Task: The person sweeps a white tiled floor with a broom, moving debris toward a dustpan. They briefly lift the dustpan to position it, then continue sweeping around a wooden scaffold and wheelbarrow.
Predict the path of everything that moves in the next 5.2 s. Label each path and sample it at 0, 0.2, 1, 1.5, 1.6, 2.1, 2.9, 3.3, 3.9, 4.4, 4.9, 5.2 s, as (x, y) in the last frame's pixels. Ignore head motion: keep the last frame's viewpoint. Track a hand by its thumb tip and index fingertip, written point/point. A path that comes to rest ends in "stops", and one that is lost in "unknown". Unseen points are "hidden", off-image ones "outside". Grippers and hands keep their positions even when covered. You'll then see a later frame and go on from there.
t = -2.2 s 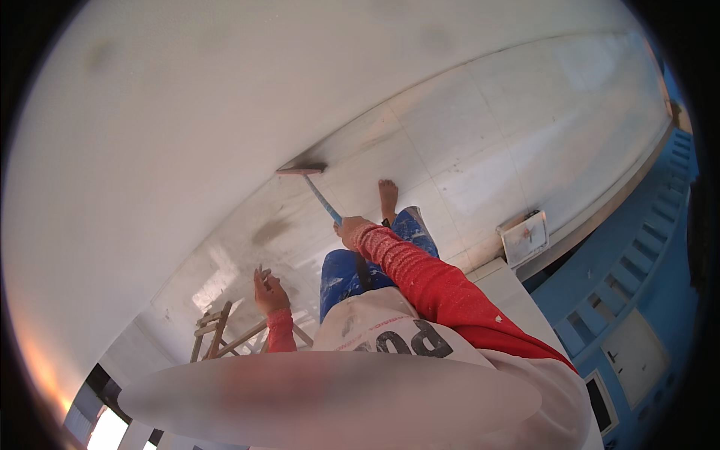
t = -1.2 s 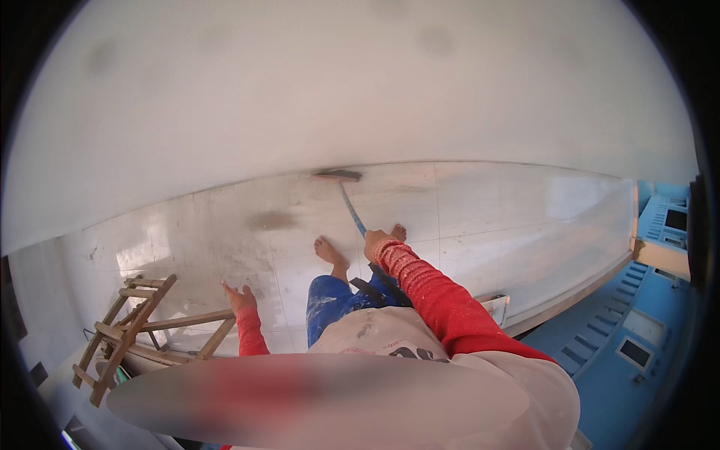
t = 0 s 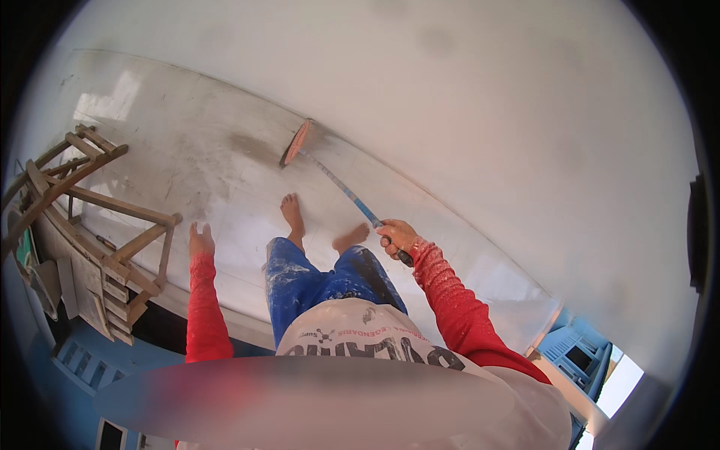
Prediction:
broom with blue striped handle and pink head: (338, 183) (355, 198) (402, 207) (304, 137) (293, 130) (389, 201) (388, 230) (288, 153) (347, 215) (279, 201) (290, 200) (287, 197)
left hand: (206, 224)/(193, 221) (214, 263)/(206, 266) (353, 286)/(328, 289) (340, 284)/(318, 285) (340, 284)/(319, 286) (335, 288)/(318, 291) (330, 289)/(316, 292) (324, 288)/(311, 290) (318, 289)/(307, 290) (316, 203)/(307, 190) (313, 181)/(308, 169) (312, 183)/(306, 174)
right hand: (381, 232)/(377, 235) (425, 269)/(429, 271) (468, 256)/(473, 258) (357, 171)/(366, 173) (337, 161)/(344, 163) (449, 252)/(455, 252) (449, 282)/(456, 285) (341, 200)/(349, 203) (407, 267)/(415, 271) (314, 239)/(322, 239) (341, 242)/(348, 240) (339, 240)/(347, 238)

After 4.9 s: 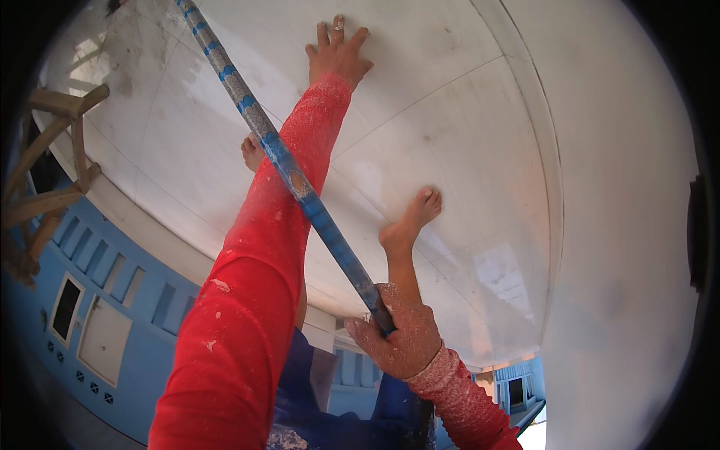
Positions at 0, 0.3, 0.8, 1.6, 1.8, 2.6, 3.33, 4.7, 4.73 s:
broom with blue striped handle and pink head: (242, 99) (227, 91) (203, 111) (205, 18) (153, 53) hidden hidden (21, 280) (24, 268)
left hand: (366, 58)/(363, 28) (363, 62)/(356, 37) (355, 71)/(350, 44) (252, 231)/(243, 221) (249, 246)/(241, 234) (249, 351)/(258, 343) outside outside/(127, 440) (107, 448)/(108, 435)
right hand: (347, 324)/(375, 316) (345, 321)/(375, 314) (374, 351)/(393, 341) (315, 214)/(341, 220) (274, 322)/(302, 317) unknown

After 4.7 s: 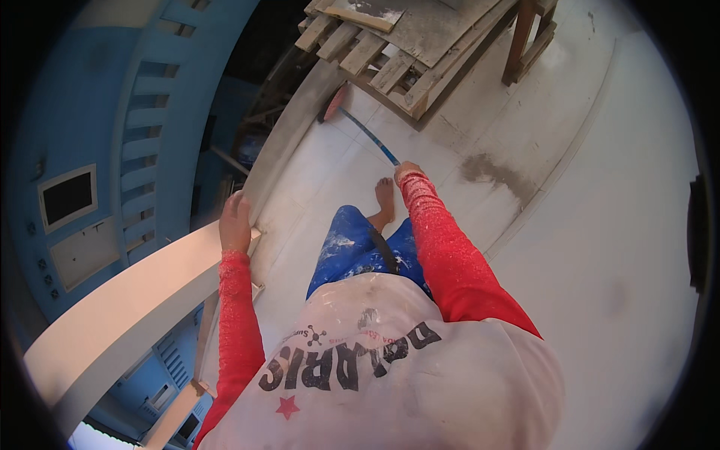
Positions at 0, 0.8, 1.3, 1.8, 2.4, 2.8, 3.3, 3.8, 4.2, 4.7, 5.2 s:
broom with blue striped handle and pink head: (364, 130) (455, 144) (553, 162) (529, 190) (398, 245) (474, 207) (462, 241) (441, 275) (534, 185) (439, 270) (444, 231)
left hand: (243, 201)/(243, 194) (269, 167)/(270, 167) (310, 252)/(303, 251) (326, 111)/(327, 109) (302, 113)/(293, 118) (383, 96)/(375, 95) (410, 132)/(406, 126) (347, 179)/(345, 177) (390, 177)/(386, 175) (384, 181)/(381, 162) (447, 232)/(437, 229)
right hand: (397, 167)/(405, 172) (501, 198)/(506, 203) (581, 218)/(584, 222) (529, 256)/(532, 262) (340, 293)/(330, 297) (424, 247)/(415, 253) (403, 297)/(396, 301) (397, 338)/(387, 344) (505, 221)/(494, 229) (392, 327)/(380, 334) (376, 304)/(374, 312)

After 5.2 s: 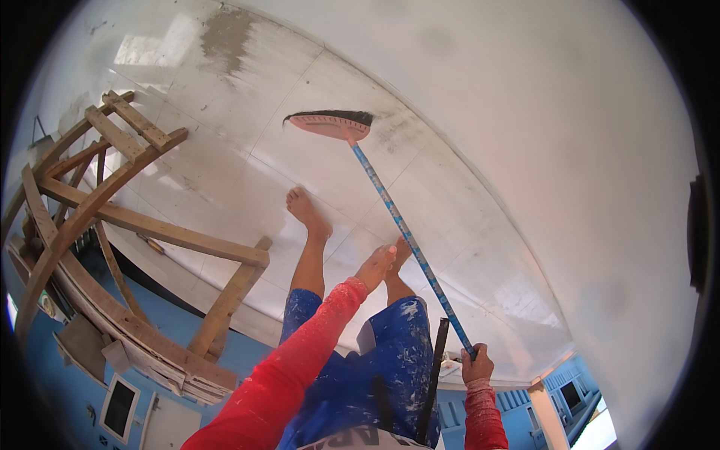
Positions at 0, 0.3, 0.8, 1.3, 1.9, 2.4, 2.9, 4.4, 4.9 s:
broom with blue striped handle and pink head: (396, 216) (446, 229) (342, 117) (362, 196) (238, 123) (197, 212) (190, 227) (194, 207) (200, 166)
left hand: (394, 251)/(390, 245) (467, 255)/(468, 267) (347, 112)/(352, 122) (386, 213)/(392, 224) (266, 226)/(271, 225) (192, 331)/(184, 322) (167, 336)/(153, 334) (173, 333)/(157, 327) (174, 333)/(159, 327)
right hand: (465, 350)/(473, 351) (494, 349)/(499, 352) (414, 209)/(424, 213) (452, 312)/(460, 308) (347, 229)/(368, 216) (255, 185)/(263, 170) (221, 198)/(229, 190) (200, 131)/(212, 110) (208, 78)/(220, 62)

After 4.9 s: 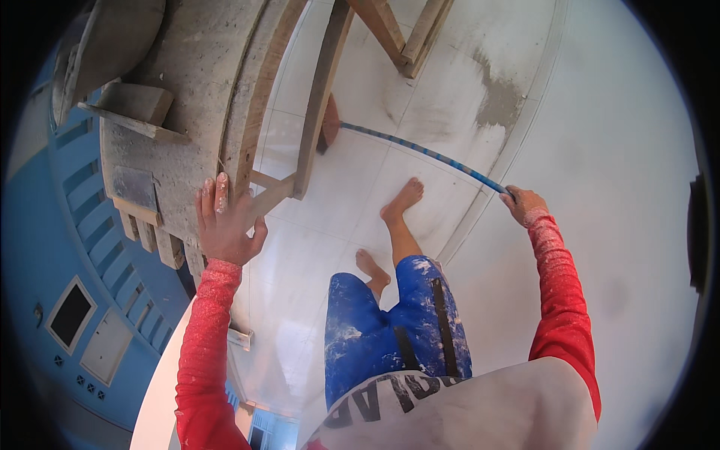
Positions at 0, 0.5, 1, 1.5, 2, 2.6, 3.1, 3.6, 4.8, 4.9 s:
broom with blue striped handle and pink head: (412, 145) (476, 199) (587, 164) (542, 211) (564, 166) (520, 151) (552, 179) (490, 270) (444, 112) (428, 82)
short wooden ladder: (425, 34) (425, 34) (425, 34) outside (276, 136) (247, 311) (238, 375) (184, 340) (189, 311) (189, 311)
left hand: (254, 215)/(246, 192) (263, 214)/(254, 189) (256, 102)/(191, 73) unknown
right hand: (503, 195)/(509, 191) (560, 251)/(564, 248) (602, 262)/(602, 262) (550, 313)/(549, 311) (586, 254)/(584, 251) (585, 197)/(587, 187) (600, 243)/(603, 236) (538, 348)/(547, 338) (514, 210)/(511, 194) (490, 159)/(485, 148)

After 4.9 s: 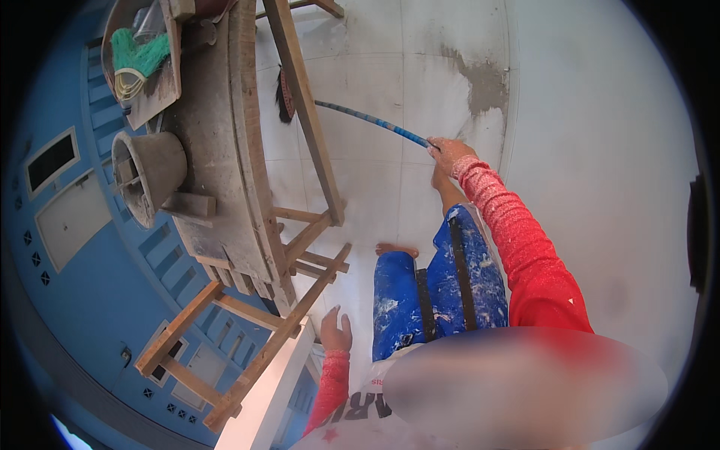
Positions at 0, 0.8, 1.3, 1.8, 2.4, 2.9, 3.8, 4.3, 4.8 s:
broom with blue striped handle and pink head: (361, 116) (328, 80) (454, 77) (341, 51) (341, 45) (486, 59) (516, 95) (464, 267) (516, 66)
left hand: (344, 316)/(338, 307) (281, 112)/(262, 84) (281, 114)/(265, 88) (279, 111)/(264, 85) (282, 107)/(272, 84) (283, 108)/(273, 89) (290, 104)/(282, 88) stops
right hand: (432, 149)/(432, 141) (392, 93)/(394, 93) (559, 133)/(562, 132) (395, 70)/(405, 76) (410, 68)/(414, 68) (596, 122)/(596, 116) (600, 224)/(607, 203) (478, 284)/(478, 287) (555, 135)/(548, 139)

